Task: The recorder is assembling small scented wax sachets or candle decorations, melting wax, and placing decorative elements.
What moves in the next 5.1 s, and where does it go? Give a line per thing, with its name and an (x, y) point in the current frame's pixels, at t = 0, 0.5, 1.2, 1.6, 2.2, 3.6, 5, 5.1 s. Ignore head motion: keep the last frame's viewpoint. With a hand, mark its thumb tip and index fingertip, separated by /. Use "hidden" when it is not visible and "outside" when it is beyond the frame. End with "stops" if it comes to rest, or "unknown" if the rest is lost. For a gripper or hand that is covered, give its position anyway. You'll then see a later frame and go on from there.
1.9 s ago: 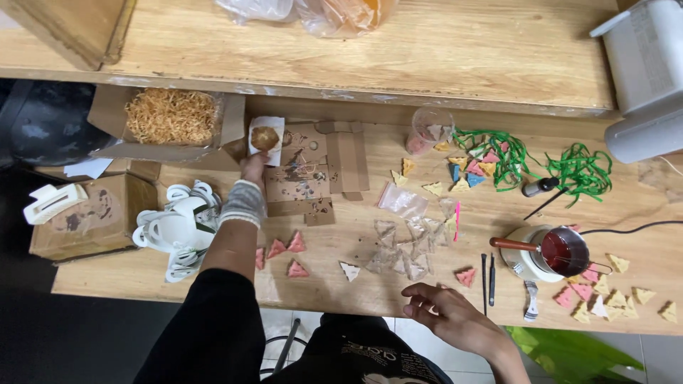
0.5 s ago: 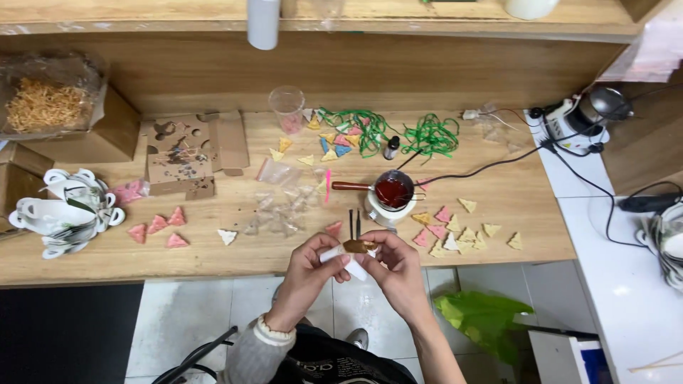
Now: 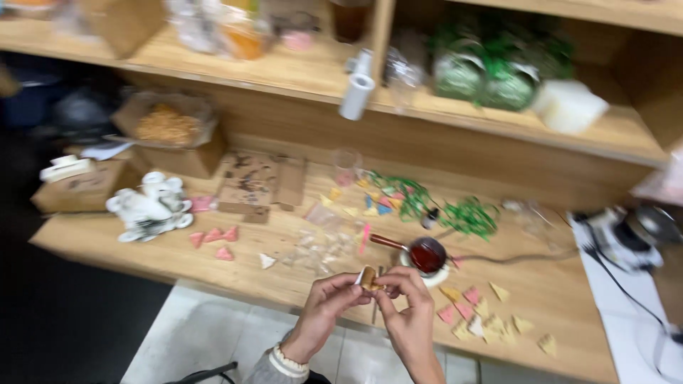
white tissue with brown wax stain: (367, 278) (361, 242) (370, 234) (350, 212) (341, 239) (301, 195) (279, 194) (275, 188)
large clear plastic cup: (298, 23) (298, 23) (277, 56) (282, 203) (292, 236) (308, 229) (281, 211) (273, 203)
left hand: (356, 288)/(368, 280) (315, 131)/(299, 95) (271, 105)/(273, 84) (267, 241)/(269, 226) (301, 256)/(278, 208) (304, 253)/(302, 198) (274, 235)/(281, 188) (269, 224)/(275, 180)
right hand: (375, 293)/(378, 280) (371, 253)/(371, 241) (372, 241)/(377, 233) (338, 230)/(336, 228) (325, 245)/(325, 247) (297, 247)/(294, 241) (290, 201)/(283, 194) (284, 196)/(276, 189)

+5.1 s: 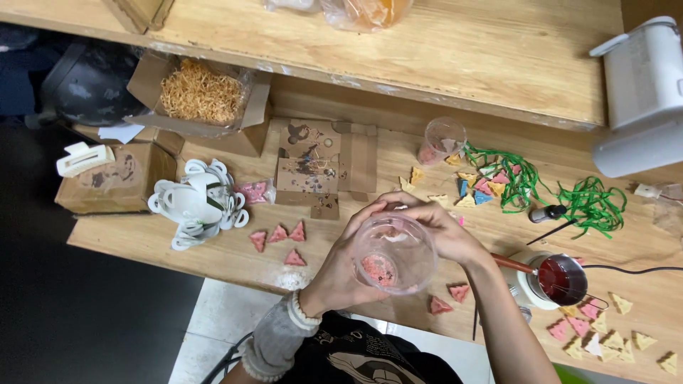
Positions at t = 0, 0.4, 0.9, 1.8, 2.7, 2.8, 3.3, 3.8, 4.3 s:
white tissue with brown wax stain: (393, 229) (337, 209) (321, 209) (442, 209) (432, 177) (435, 171) (410, 157) (447, 194) (434, 193)
large clear plastic cup: (394, 254) (337, 226) (326, 230) (394, 211) (397, 192) (398, 184) (419, 216) (408, 199) (401, 205)
small clear cup with pink wax bits: (442, 141) (434, 139) (437, 147) (452, 283) (462, 273) (463, 271) (475, 284) (465, 277) (468, 283)
left hand: (397, 295)/(386, 212) (352, 260)/(336, 202) (342, 259)/(314, 199) (418, 253)/(457, 240) (410, 220)/(459, 215) (410, 217)/(463, 218) (418, 243)/(431, 186) (422, 229)/(474, 226) (414, 235)/(458, 227)
right hand: (396, 229)/(380, 214) (421, 150)/(472, 137) (424, 157)/(465, 134) (424, 296)/(490, 226) (425, 285)/(499, 213) (425, 284)/(498, 212) (431, 289)/(508, 212) (426, 280)/(503, 213) (426, 285)/(508, 213)

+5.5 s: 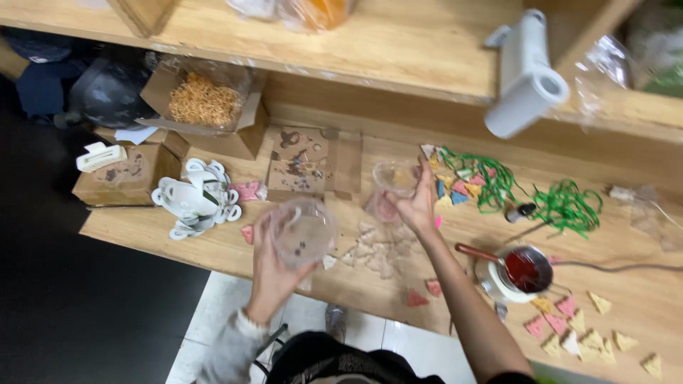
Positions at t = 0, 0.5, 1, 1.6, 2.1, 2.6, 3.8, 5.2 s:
white tissue with brown wax stain: hidden hidden (368, 248) (372, 255) (427, 29) (419, 25) stops
large clear plastic cup: (302, 233) (296, 246) (362, 261) (382, 243) outside (408, 27) stops
small clear cup with pink wax bits: (392, 188) (384, 152) stops
light grey torch lighter: (526, 80) (526, 80) (526, 80) (526, 80) (526, 80) (526, 80) (547, 292) (455, 333)
left hand: (321, 257)/(287, 210) (316, 263)/(278, 216) (345, 287)/(372, 237) (371, 288)/(380, 221) (457, 4)/outside (356, 225)/(380, 217) (362, 310)/(364, 279) (415, 304)/(409, 286)
right hand: (388, 195)/(425, 155) (384, 169)/(411, 132) (383, 244)/(375, 226) (440, 231)/(425, 222) (444, 243)/(435, 231) (366, 296)/(372, 265) (546, 312)/(571, 280) (433, 336)/(435, 341)

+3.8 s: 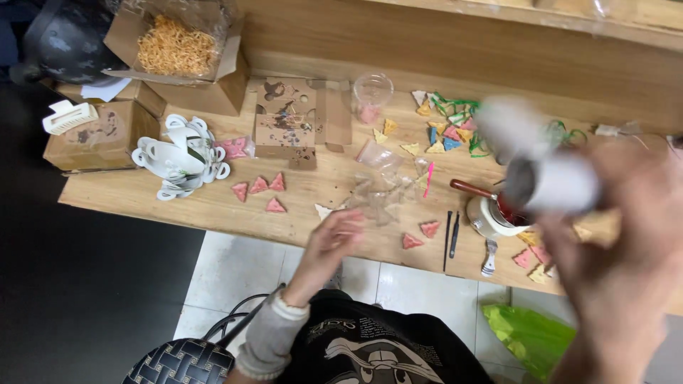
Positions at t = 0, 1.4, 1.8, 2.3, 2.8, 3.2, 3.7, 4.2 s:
light grey torch lighter: (539, 165) (451, 260) (461, 217) (441, 180) (422, 179) (399, 131) (338, 192) (284, 242)
pink triangular wax piece: (412, 241) (408, 234) (425, 194) (394, 162) (386, 152) (373, 131) (338, 153) (291, 202)
left hand: (361, 241)/(361, 214) (411, 243)/(405, 227) (414, 186)/(429, 190) (371, 151)/(397, 151) (363, 144)/(386, 143) (359, 125)/(381, 132) (329, 143)/(356, 146) (285, 196)/(312, 183)
right hand: (536, 203)/(560, 163) (430, 267)/(433, 272) (438, 230)/(450, 225) (426, 200)/(437, 185) (416, 197)/(421, 181) (386, 155)/(398, 145) (330, 209)/(346, 199) (288, 252)/(307, 238)

